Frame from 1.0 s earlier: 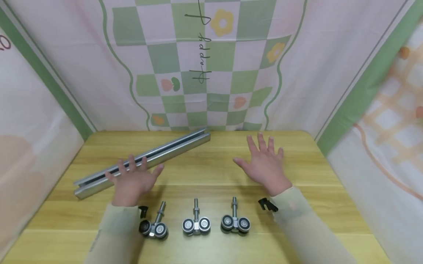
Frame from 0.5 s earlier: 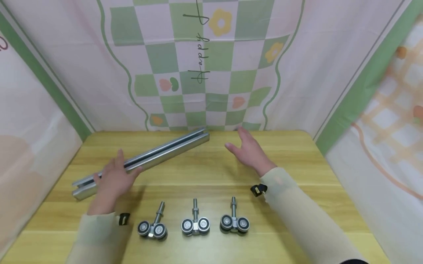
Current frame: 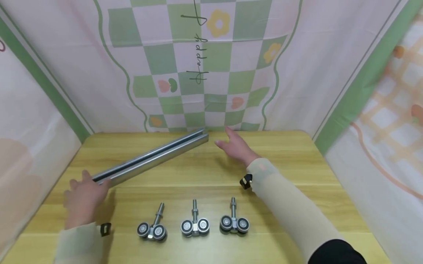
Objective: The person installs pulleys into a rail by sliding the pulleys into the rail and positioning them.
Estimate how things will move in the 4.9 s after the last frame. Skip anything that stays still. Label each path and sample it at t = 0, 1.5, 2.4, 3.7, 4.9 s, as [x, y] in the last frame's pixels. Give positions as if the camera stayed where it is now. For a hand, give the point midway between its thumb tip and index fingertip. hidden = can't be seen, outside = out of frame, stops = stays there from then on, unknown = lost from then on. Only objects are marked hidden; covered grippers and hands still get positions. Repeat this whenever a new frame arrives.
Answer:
long silver metal rail: [145, 163] [145, 162] [147, 163] [160, 160] [180, 155]
left hand: [105, 174] [106, 182] [108, 182] [108, 174] [134, 160]
right hand: [230, 133] [214, 137] [217, 137] [220, 143] [243, 149]

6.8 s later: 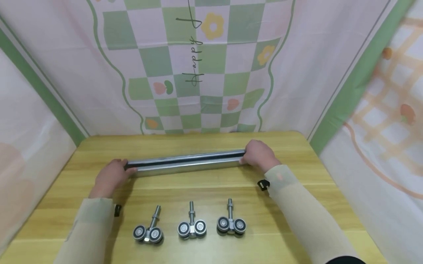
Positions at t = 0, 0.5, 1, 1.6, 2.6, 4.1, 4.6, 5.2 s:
right hand: [253, 161] [253, 161] [252, 154] [240, 183] [236, 201] [236, 206] [236, 207] [237, 203]

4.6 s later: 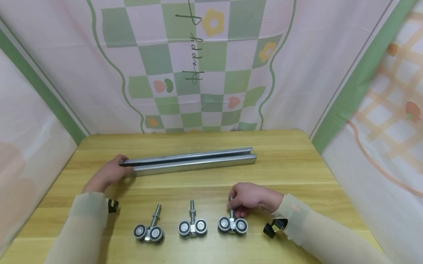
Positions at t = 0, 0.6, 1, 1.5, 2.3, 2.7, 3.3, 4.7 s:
four-wheel metal pulley with bolt: [232, 221] [233, 217] [232, 217] [232, 217] [232, 218] [233, 217] [234, 212] [234, 199]
right hand: [237, 207] [238, 203] [236, 200] [236, 199] [237, 199] [238, 196] [240, 191] [244, 189]

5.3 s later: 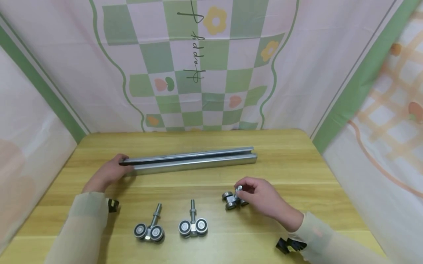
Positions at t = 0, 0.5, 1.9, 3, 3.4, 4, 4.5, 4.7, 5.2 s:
four-wheel metal pulley with bolt: [235, 199] [235, 199] [245, 193] [258, 182] [261, 179] [273, 171] [282, 165] [286, 163] [293, 160]
right hand: [243, 191] [244, 190] [257, 180] [273, 168] [278, 165] [289, 157] [300, 151] [304, 150] [310, 147]

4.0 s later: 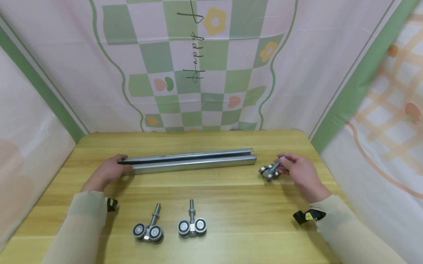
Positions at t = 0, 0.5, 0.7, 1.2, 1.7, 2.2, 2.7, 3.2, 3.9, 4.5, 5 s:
four-wheel metal pulley with bolt: [272, 171] [281, 165] [285, 163] [292, 161] [293, 160] [290, 160] [286, 158] [279, 158] [273, 158] [266, 158] [264, 159]
right hand: [288, 157] [299, 151] [303, 150] [309, 147] [306, 148] [304, 147] [299, 146] [292, 146] [285, 146] [279, 147] [276, 147]

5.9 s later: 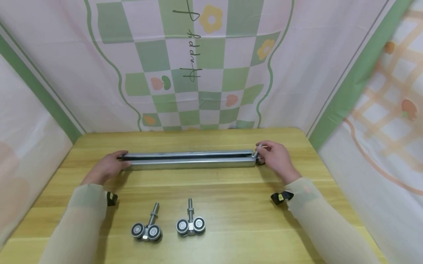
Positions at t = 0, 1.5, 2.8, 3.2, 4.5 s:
four-wheel metal pulley with bolt: [254, 157] [245, 157] [238, 156] [233, 156] [211, 156]
right hand: [266, 146] [257, 147] [249, 148] [244, 148] [222, 151]

